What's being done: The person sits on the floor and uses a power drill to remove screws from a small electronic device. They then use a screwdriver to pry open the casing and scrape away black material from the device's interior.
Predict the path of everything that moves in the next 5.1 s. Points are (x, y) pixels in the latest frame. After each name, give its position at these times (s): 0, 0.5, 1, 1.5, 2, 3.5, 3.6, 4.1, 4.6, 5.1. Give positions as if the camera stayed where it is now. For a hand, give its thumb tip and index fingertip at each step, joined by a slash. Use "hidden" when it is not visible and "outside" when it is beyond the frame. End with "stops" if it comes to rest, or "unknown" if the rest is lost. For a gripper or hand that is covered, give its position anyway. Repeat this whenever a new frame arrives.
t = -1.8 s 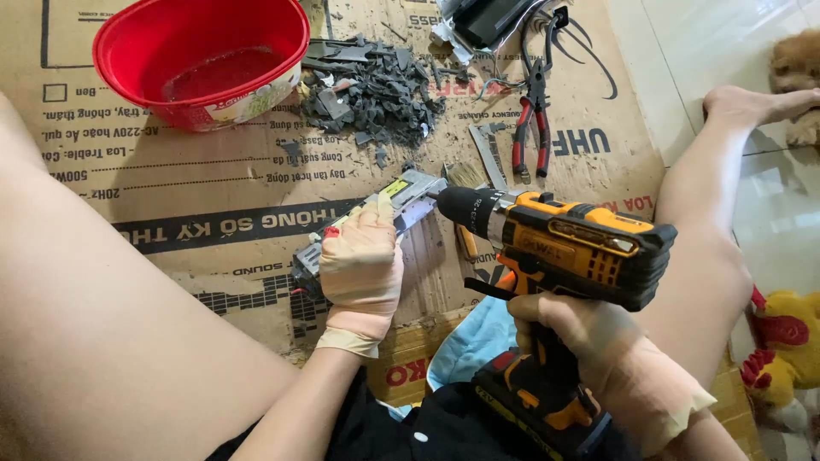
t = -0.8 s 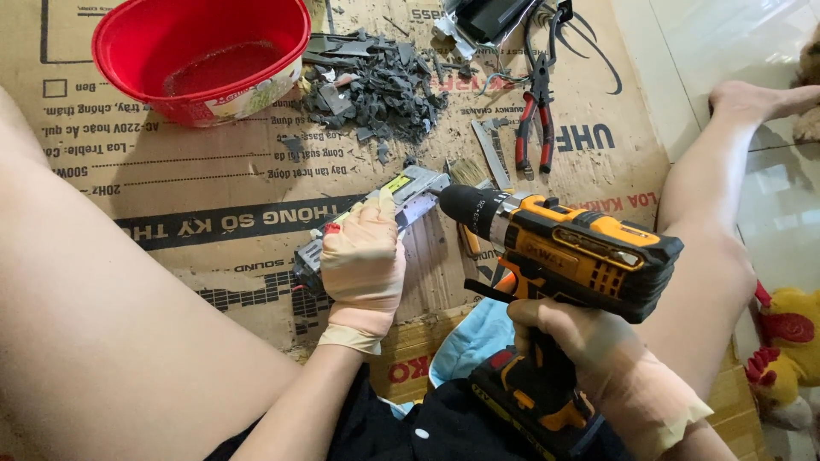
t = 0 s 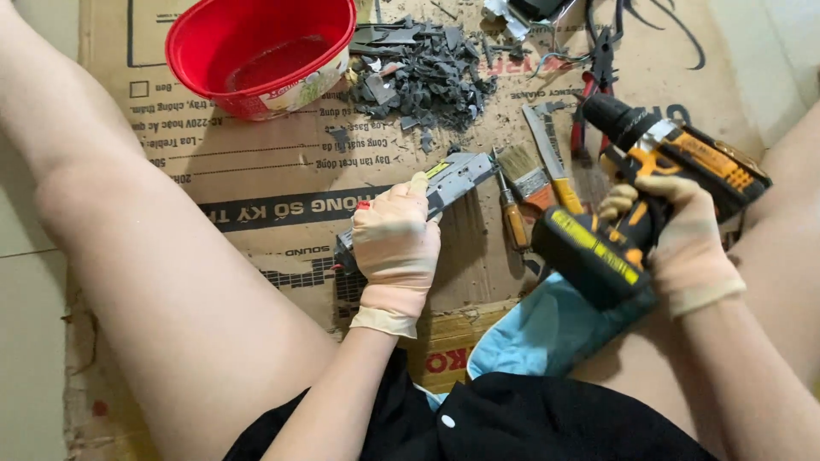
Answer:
orange and black cordless drill: (656, 173) (633, 176) (617, 172) stops
small electronic device with yellow label: (416, 205) (420, 205) (406, 212) (407, 206) (408, 210) (408, 196) (408, 199) (408, 218) (411, 231) (410, 231)
left hand: (423, 199)/(411, 175) (419, 203)/(410, 176) (421, 216)/(416, 181) (425, 214)/(418, 175) (431, 215)/(421, 177) (424, 213)/(415, 187) (427, 217)/(419, 188) (446, 226)/(428, 188) (453, 235)/(442, 198) (444, 231)/(435, 196)
right hand: (645, 182)/(641, 181) (653, 175)/(657, 191) (460, 187)/(472, 183) (469, 168)/(471, 167) (476, 163)/(481, 167) (516, 197)/(502, 187) (511, 197)/(502, 189) (467, 223)/(486, 188) (463, 220)/(480, 191) (464, 224)/(484, 197)

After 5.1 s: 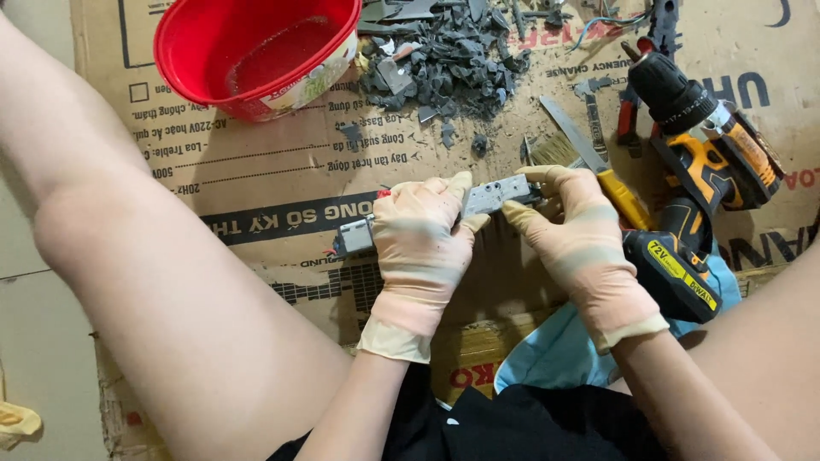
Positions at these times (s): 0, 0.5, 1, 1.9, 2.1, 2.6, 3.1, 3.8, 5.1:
orange and black cordless drill: (705, 159) (705, 159) (705, 159) (705, 159) (705, 159) (705, 159) (705, 159) (705, 159) outside
small electronic device with yellow label: (439, 215) (442, 214) (441, 234) (444, 242) (445, 241) (444, 240) (442, 231) (423, 188) (435, 221)
left hand: (480, 214)/(469, 175) (489, 220)/(476, 173) (418, 254)/(426, 212) (413, 274)/(433, 213) (413, 276)/(433, 212) (417, 277)/(434, 211) (417, 259)/(432, 207) (402, 215)/(406, 177) (406, 231)/(421, 177)
right hand: (504, 205)/(530, 171) (503, 203)/(523, 169) (509, 230)/(532, 199) (531, 267)/(544, 246) (536, 265)/(543, 241) (512, 263)/(519, 247) (504, 257)/(516, 244) (529, 231)/(523, 212) (773, 76)/(775, 75)

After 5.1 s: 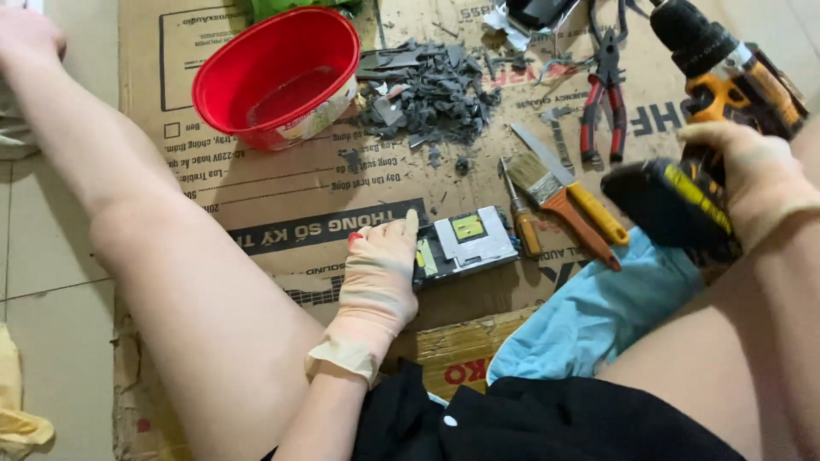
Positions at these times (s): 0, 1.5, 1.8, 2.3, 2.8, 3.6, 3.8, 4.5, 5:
orange and black cordless drill: (717, 115) (704, 65) stops
small electronic device with yellow label: (433, 252) (406, 221) (411, 219) (410, 218) (411, 214) (408, 209) (407, 210) (423, 206) (416, 211)
knife with yellow handle: (569, 183) (585, 179) (531, 256) (488, 287) (487, 285) (462, 298) (458, 298) (441, 282) (524, 247)
left hand: (409, 263)/(420, 215) (413, 272)/(384, 189) (414, 262)/(385, 190) (415, 258)/(386, 186) (417, 256)/(387, 184) (414, 251)/(380, 180) (413, 251)/(379, 181) (415, 228)/(392, 171) (452, 225)/(442, 197)
right hand: (693, 130)/(694, 130) (598, 188)/(597, 183) (516, 262)/(526, 240) (484, 286)/(491, 287) (482, 288)/(483, 283) (459, 291)/(464, 305) (455, 290)/(459, 307) (429, 251)/(424, 263) (511, 204)/(494, 221)

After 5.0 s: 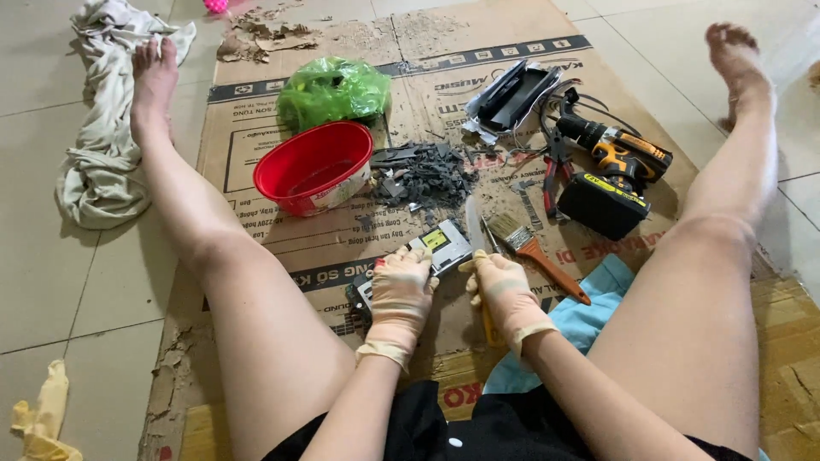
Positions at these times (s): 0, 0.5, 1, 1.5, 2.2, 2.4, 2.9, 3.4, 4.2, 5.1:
knife with yellow handle: (480, 266) (466, 278) (463, 280) (470, 275) (486, 281) (475, 284) (456, 289) (459, 285) (472, 265) (471, 270)
left hand: (438, 277)/(430, 256) (437, 272)/(431, 274) (433, 267)/(424, 271) (411, 222)/(409, 218) (435, 220)/(412, 174) (433, 250)/(399, 211) (428, 278)/(389, 244) stops
right hand: (478, 254)/(468, 269) (463, 263)/(455, 281) (463, 272)/(455, 289) (467, 266)/(457, 284) (481, 261)/(474, 278) (468, 262)/(461, 272) (445, 286)/(450, 295) (454, 278)/(459, 284) (466, 252)/(467, 260) (464, 267)/(465, 278)

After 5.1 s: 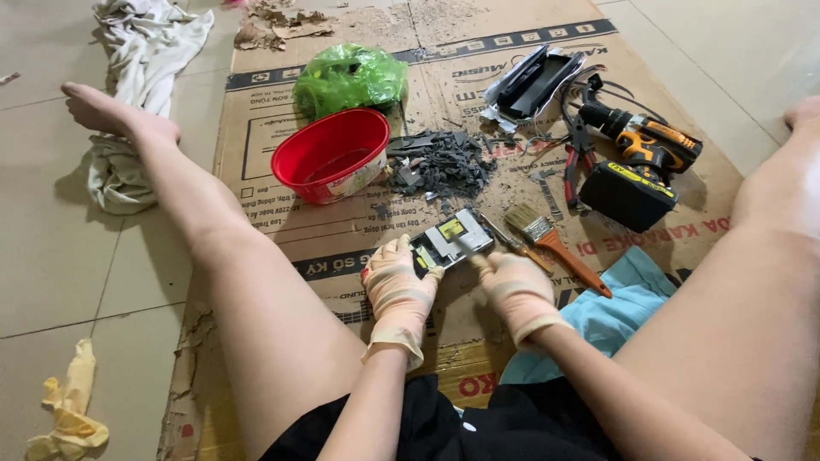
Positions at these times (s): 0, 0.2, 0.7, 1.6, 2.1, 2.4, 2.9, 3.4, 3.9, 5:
small electronic device with yellow label: (429, 252) (428, 252) (421, 258) (443, 249) (446, 248) (448, 244) (451, 241) (454, 245) (451, 248) (456, 237)
knife with yellow handle: (486, 266) (510, 254) (503, 263) (494, 274) (477, 288) (478, 282) (476, 280) (471, 290) (490, 274) (480, 273)
left hand: (441, 269)/(405, 237) (440, 270)/(403, 237) (408, 303)/(373, 249) (438, 294)/(402, 258) (431, 300)/(401, 255) (433, 292)/(402, 251) (436, 287)/(405, 244) (438, 293)/(404, 250) (439, 297)/(400, 266) (439, 283)/(416, 258)
right hand: (479, 264)/(480, 274) (508, 246)/(512, 258) (488, 253)/(490, 254) (480, 259)/(475, 279) (462, 280)/(470, 294) (467, 273)/(473, 287) (466, 277)/(471, 273) (454, 286)/(465, 285) (477, 266)/(481, 267) (466, 266)/(472, 264)

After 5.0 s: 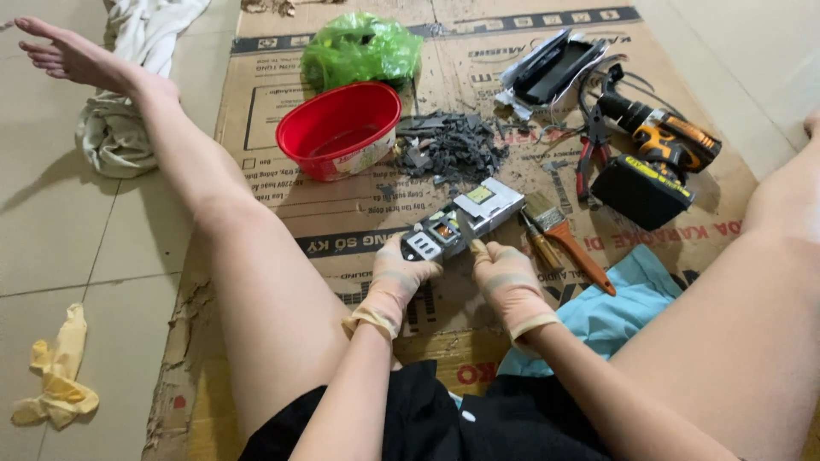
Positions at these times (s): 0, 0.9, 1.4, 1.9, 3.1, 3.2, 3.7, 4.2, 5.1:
small electronic device with yellow label: (461, 222) (463, 222) (460, 223) (461, 225) (461, 222) (461, 222) (465, 221) (465, 220) (453, 204)
knife with yellow handle: (484, 260) (472, 261) (470, 271) (465, 267) (511, 248) (513, 244) (505, 247) (568, 230) (589, 207)
left hand: (441, 268)/(419, 241) (439, 270)/(418, 245) (436, 269)/(414, 241) (439, 274)/(418, 242) (442, 272)/(417, 245) (442, 272)/(417, 245) (442, 274)/(420, 239) (444, 277)/(423, 246) (426, 218)/(424, 241)
right hand: (470, 252)/(476, 250) (460, 250)/(459, 258) (464, 263)/(465, 265) (453, 263)/(451, 265) (498, 248)/(504, 253) (501, 241)/(503, 243) (500, 242)/(498, 246) (557, 221)/(562, 234) (509, 246)/(501, 255)

